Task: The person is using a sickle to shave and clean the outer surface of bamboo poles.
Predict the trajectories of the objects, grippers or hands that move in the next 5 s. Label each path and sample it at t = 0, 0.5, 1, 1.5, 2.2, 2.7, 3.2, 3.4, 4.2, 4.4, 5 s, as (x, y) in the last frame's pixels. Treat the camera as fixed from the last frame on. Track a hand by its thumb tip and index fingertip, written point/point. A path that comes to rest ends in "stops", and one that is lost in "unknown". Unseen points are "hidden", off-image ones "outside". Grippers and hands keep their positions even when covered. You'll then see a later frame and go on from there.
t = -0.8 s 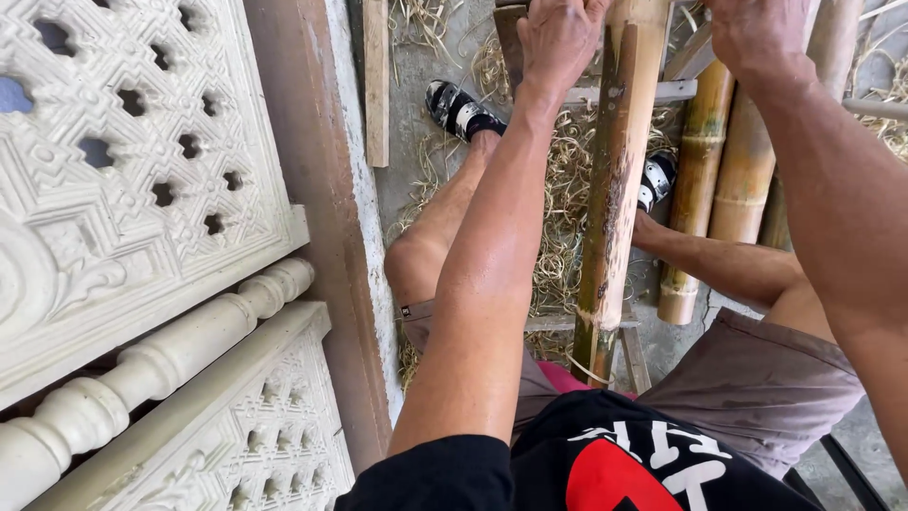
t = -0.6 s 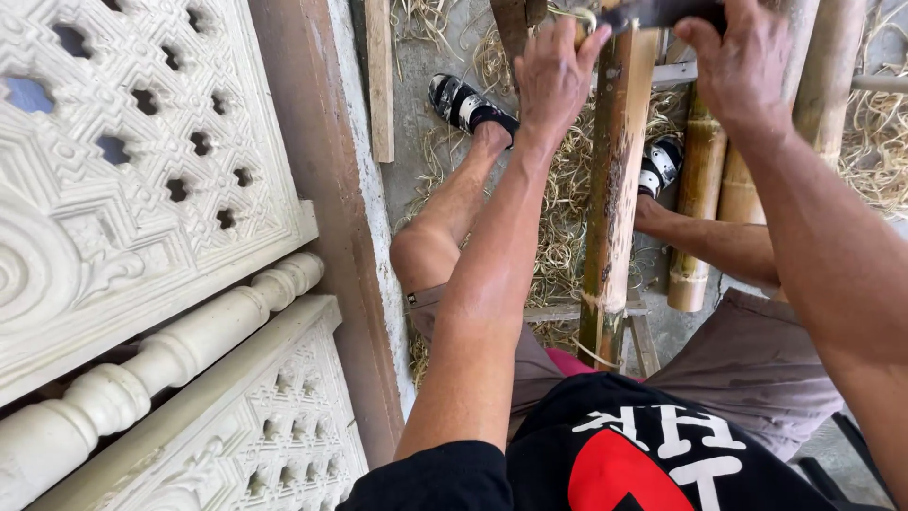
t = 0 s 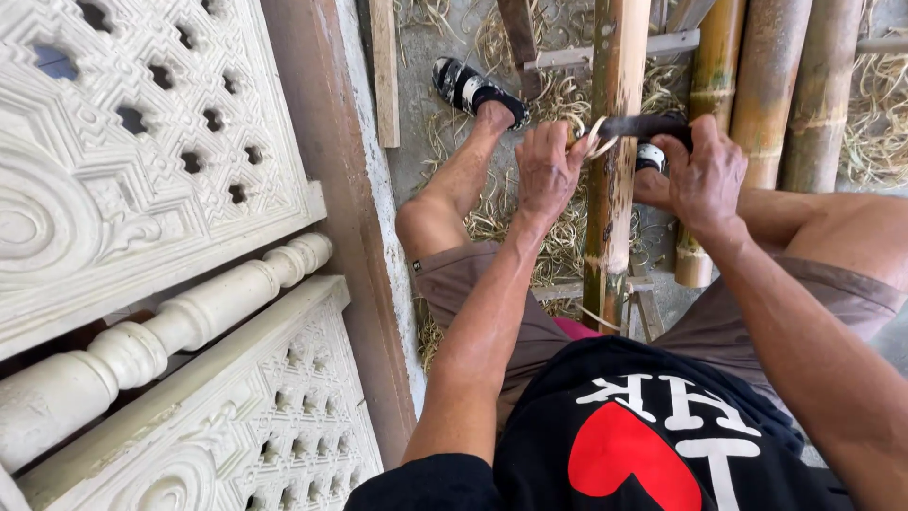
curved sickle with wooden handle: (630, 128) (604, 220) outside (623, 177) (552, 34) (579, 49) outside outside (613, 253) (614, 146) outside
left hand: (595, 139)/(570, 142) (577, 235)/(557, 238) outside (596, 192)/(575, 183) (500, 116)/(501, 129) (510, 93)/(496, 95) outside outside (589, 250)/(564, 251) (590, 158)/(560, 170) outside/(571, 0)
right hand: (659, 132)/(690, 151) (640, 233)/(651, 232) outside (655, 180)/(673, 193) (573, 198)/(627, 187) (648, 175)/(681, 160) outside outside (637, 272)/(653, 277) (643, 173)/(652, 161) outside

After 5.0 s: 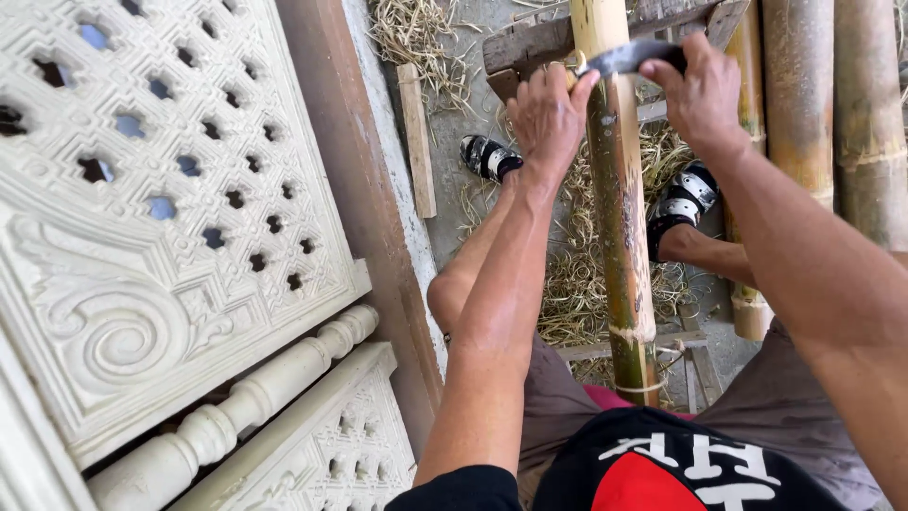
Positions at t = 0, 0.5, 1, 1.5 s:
curved sickle with wooden handle: (623, 58) (650, 320) (666, 258) (617, 50)
left hand: (594, 80)/(568, 95) (629, 330)/(604, 328) (643, 274)/(615, 277) (595, 71)/(568, 84)
right hand: (651, 65)/(674, 65) (684, 324)/(693, 313) unknown

